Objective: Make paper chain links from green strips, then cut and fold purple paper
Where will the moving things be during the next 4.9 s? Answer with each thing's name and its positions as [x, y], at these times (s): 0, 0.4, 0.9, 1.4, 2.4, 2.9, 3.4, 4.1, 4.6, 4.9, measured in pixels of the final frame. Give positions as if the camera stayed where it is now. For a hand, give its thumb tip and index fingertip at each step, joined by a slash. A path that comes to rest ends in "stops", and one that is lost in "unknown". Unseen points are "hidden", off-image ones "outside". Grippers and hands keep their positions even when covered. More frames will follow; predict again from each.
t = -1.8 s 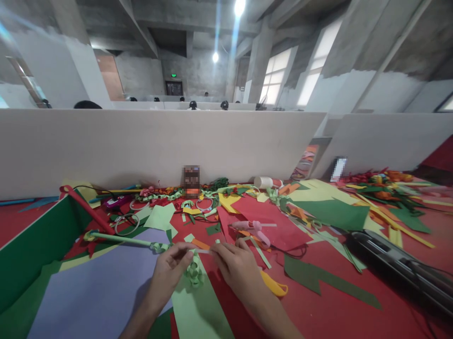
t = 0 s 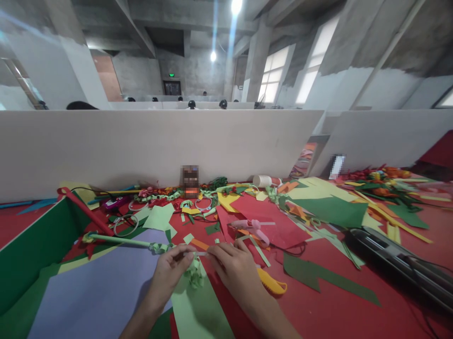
light green paper chain: [195, 272] [193, 273] [192, 273] [193, 275] [194, 268] [183, 256] [175, 221] [177, 233] stops
light green rolled paper stick: [120, 240] [120, 240] [120, 240] [120, 240] [120, 240] [129, 238] [65, 253] [88, 260] stops
translucent glue stick: [202, 253] [201, 254] [202, 256] [199, 253] [201, 251] [221, 272] stops
light green paper sheet: [198, 309] [198, 309] [198, 309] [198, 309] [198, 309] [198, 309] [198, 309] [198, 309] [185, 307] [195, 298]
left hand: [194, 252]/[195, 250] [194, 252]/[195, 251] [193, 249]/[195, 253] [195, 254]/[195, 249] [190, 251]/[194, 245] [133, 239]/[135, 236] [109, 209]/[107, 208] [171, 260]/[168, 254] [183, 280]/[191, 262] [155, 253]/[154, 240]
right hand: [209, 251]/[208, 255] [210, 250]/[208, 255] [210, 251]/[207, 259] [207, 254]/[206, 259] [200, 265]/[197, 251] [223, 231]/[224, 233] [227, 229]/[227, 228] [221, 234]/[221, 223] [198, 274]/[190, 250] [216, 268]/[197, 253]

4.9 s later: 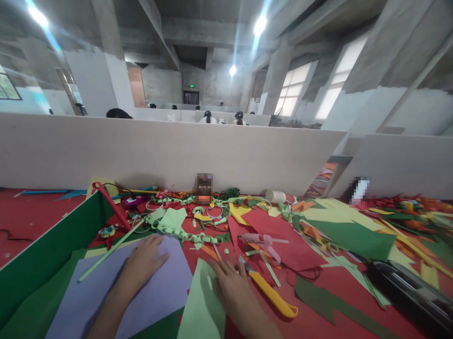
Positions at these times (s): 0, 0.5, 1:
light green paper sheet: [205, 303] [235, 292] [236, 292]
left hand: [167, 254]/[166, 241] [151, 255]/[148, 245] [146, 316]/[172, 299]
right hand: [224, 279]/[206, 261] [215, 288]/[200, 274] [199, 290]/[192, 277]

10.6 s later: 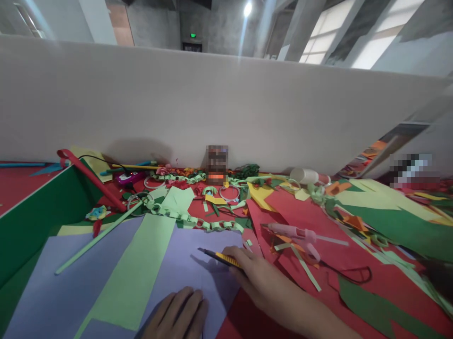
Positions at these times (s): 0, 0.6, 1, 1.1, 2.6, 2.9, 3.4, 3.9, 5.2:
purple paper sheet: [131, 282] [131, 282] [131, 282] [131, 282] [129, 289] [127, 292] [124, 294] stops
yellow utility knife: [228, 260] [216, 258] [214, 260] [214, 261] [246, 292] [249, 286] [224, 265] [220, 263] [218, 265]
left hand: [192, 322]/[204, 304] outside/[205, 306] outside/[206, 304] outside/[211, 305] outside/[215, 333] outside [205, 327]/[210, 293] [205, 323]/[209, 292] [206, 321]/[211, 294]
right hand: [233, 266]/[220, 261] [223, 262]/[217, 260] [220, 270]/[217, 262] [220, 270]/[216, 262] [260, 297]/[243, 277] [254, 289]/[243, 274] [236, 269]/[216, 259] [235, 263]/[224, 268] [237, 267]/[225, 271]

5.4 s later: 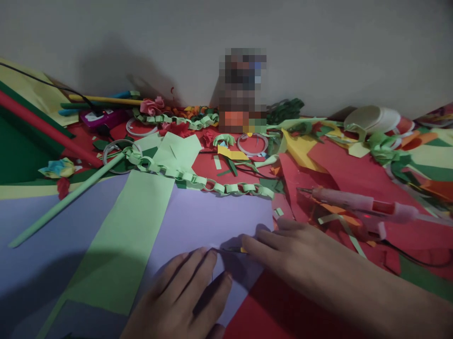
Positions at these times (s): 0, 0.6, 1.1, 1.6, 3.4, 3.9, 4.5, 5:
yellow utility knife: [244, 250] [250, 251] [257, 252] [269, 253] hidden hidden [409, 303] outside
right hand: [268, 247]/[250, 253] [274, 246]/[250, 246] [286, 246]/[263, 249] [303, 250]/[278, 254] unknown

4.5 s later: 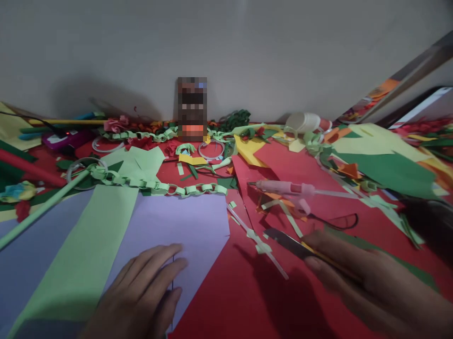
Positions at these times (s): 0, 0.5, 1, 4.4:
yellow utility knife: [311, 253] [302, 317] [299, 325] [296, 293]
left hand: [170, 281]/[187, 264] [251, 293]/[249, 294] [244, 292]/[244, 291] [214, 250]/[239, 238]
right hand: [318, 255]/[304, 270] [291, 325]/[283, 323] [290, 336]/[279, 327] [311, 302]/[280, 270]

